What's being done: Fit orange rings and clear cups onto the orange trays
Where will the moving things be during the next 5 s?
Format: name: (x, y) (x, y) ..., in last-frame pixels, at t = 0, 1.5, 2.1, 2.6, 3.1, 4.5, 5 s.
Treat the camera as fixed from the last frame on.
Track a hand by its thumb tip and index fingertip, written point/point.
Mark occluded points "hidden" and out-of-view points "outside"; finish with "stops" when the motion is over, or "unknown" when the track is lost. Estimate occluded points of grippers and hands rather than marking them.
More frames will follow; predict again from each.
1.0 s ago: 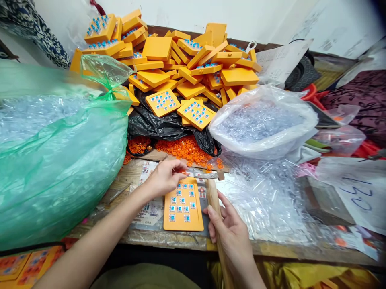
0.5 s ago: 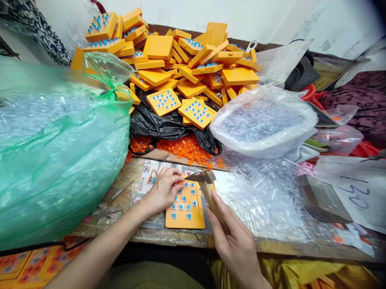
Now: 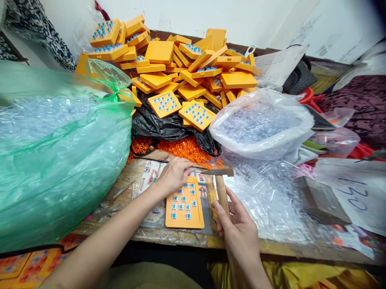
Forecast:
left hand: (189, 171)/(194, 168) (187, 186)/(190, 166) (186, 186)/(187, 162) (166, 154)/(170, 151) (163, 156)/(166, 158) (184, 170)/(188, 170) (194, 187)/(198, 185)

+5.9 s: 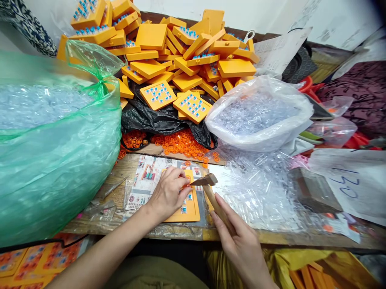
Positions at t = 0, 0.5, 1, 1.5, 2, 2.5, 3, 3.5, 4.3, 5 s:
wooden-handled hammer: (218, 210) (221, 209) (225, 208) (223, 203) (221, 204) (212, 214) (210, 218) (215, 208) (215, 211) (199, 225)
orange ring with clear cup: hidden hidden hidden hidden hidden (167, 190) (174, 192) (180, 193) stops
left hand: (191, 187)/(191, 187) (190, 186)/(191, 188) (180, 168)/(184, 165) (188, 166)/(191, 162) (171, 165)/(176, 166) (168, 190)/(174, 178) (178, 194)/(181, 172) (170, 164)/(173, 162) (169, 196)/(173, 199) (165, 202)/(171, 185)
right hand: (216, 215)/(214, 194) (219, 216)/(217, 194) (216, 211)/(220, 192) (214, 204)/(221, 187) (214, 205)/(221, 188) (208, 220)/(209, 199) (210, 226)/(207, 202) (211, 216)/(214, 196) (208, 218)/(211, 198) (203, 233)/(196, 212)

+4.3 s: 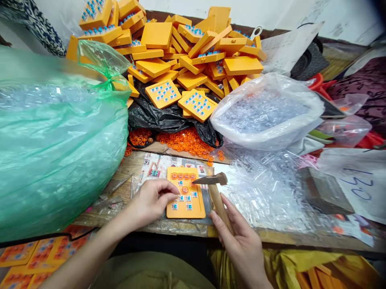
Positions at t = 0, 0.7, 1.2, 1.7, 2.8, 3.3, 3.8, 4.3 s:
wooden-handled hammer: (220, 209) (205, 222) (205, 222) (216, 212) (223, 207) (213, 224) (221, 214) (232, 209)
orange ring with clear cup: hidden hidden hidden hidden (180, 181) (180, 197) stops
left hand: (174, 193)/(178, 195) (170, 199)/(177, 182) (172, 199)/(176, 179) (169, 182)/(172, 172) (181, 178)/(186, 168) (179, 198)/(183, 178) (175, 171)/(176, 164) (178, 149)/(178, 150)
right hand: (214, 215)/(217, 196) (209, 230)/(202, 208) (207, 231)/(200, 208) (211, 217)/(212, 196) (216, 213)/(222, 193) (216, 232)/(209, 208) (217, 222)/(220, 201) (223, 210)/(234, 193)

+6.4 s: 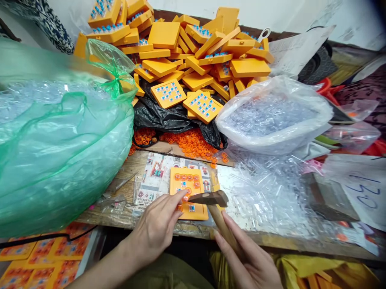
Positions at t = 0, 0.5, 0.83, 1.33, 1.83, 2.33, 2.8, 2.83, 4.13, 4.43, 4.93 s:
wooden-handled hammer: (224, 229) (211, 235) (235, 217) (230, 215) (224, 208) (212, 212) (207, 216) (207, 216) (211, 218) stops
orange tray with blue pegs: (188, 193) (188, 193) (188, 193) (188, 193) (188, 193) (188, 193) (188, 193) (188, 193) (177, 201) (184, 211) (191, 219)
green plastic bag of clear cups: (63, 143) (63, 143) (63, 143) (53, 144) (63, 145) stops
clear plastic strip: hidden hidden hidden hidden hidden hidden hidden hidden hidden (238, 170) (191, 203)
left hand: (177, 211)/(188, 192) (175, 209)/(178, 188) (117, 138)/(104, 94) (93, 134)/(96, 132) (164, 169)/(171, 160) (178, 188)/(185, 188) (175, 187)/(185, 194) (175, 187)/(185, 194) (176, 189)/(170, 172) (175, 189)/(175, 177) (186, 198)/(185, 180)
right hand: (219, 238)/(219, 215) (215, 247)/(207, 221) (225, 224)/(234, 202) (221, 219)/(231, 198) (214, 213)/(223, 192) (207, 217)/(207, 196) (210, 222)/(202, 198) (210, 221)/(201, 198) (247, 187)/(236, 177) (241, 179)/(238, 163) (205, 212)/(195, 207)

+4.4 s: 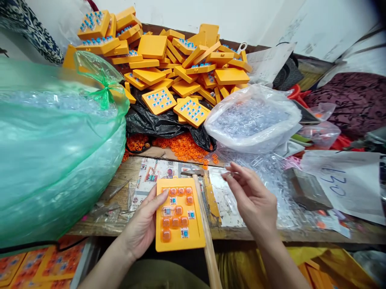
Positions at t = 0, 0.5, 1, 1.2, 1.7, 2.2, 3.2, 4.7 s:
orange tray with blue pegs: (179, 214) (185, 221) (179, 223) (179, 222) (181, 216) (181, 211) (174, 204) (175, 198)
clear plastic strip: (226, 170) (184, 204) (179, 211) (177, 210) (175, 198) (175, 198) (175, 198) hidden
clear plastic strip: hidden hidden hidden hidden (215, 161) (182, 226) hidden hidden
left hand: (169, 192)/(168, 180) (179, 200)/(178, 183) (183, 205)/(174, 190) (181, 204)/(168, 185) (170, 197)/(173, 188) (178, 206)/(175, 186) (175, 205)/(167, 188) (189, 220)/(172, 194)
right hand: (229, 178)/(226, 163) (198, 212)/(187, 208) (192, 220)/(179, 213) (210, 198)/(201, 191) (222, 166)/(215, 158) (203, 229)/(193, 231) (326, 171)/(324, 178) (192, 221)/(187, 222)

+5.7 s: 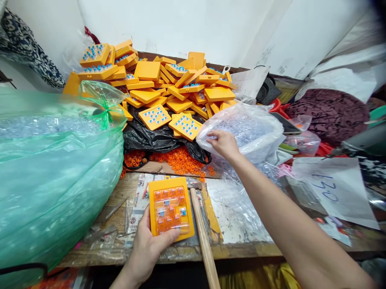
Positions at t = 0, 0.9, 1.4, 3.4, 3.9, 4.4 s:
orange tray with blue pegs: (171, 210) (168, 210) (170, 212) (136, 221) stops
left hand: (180, 226)/(166, 203) (179, 224)/(166, 202) (184, 228)/(169, 208) (127, 246)/(116, 215) unknown
right hand: (205, 135)/(206, 132) (195, 200)/(190, 191) (186, 218)/(185, 211) unknown

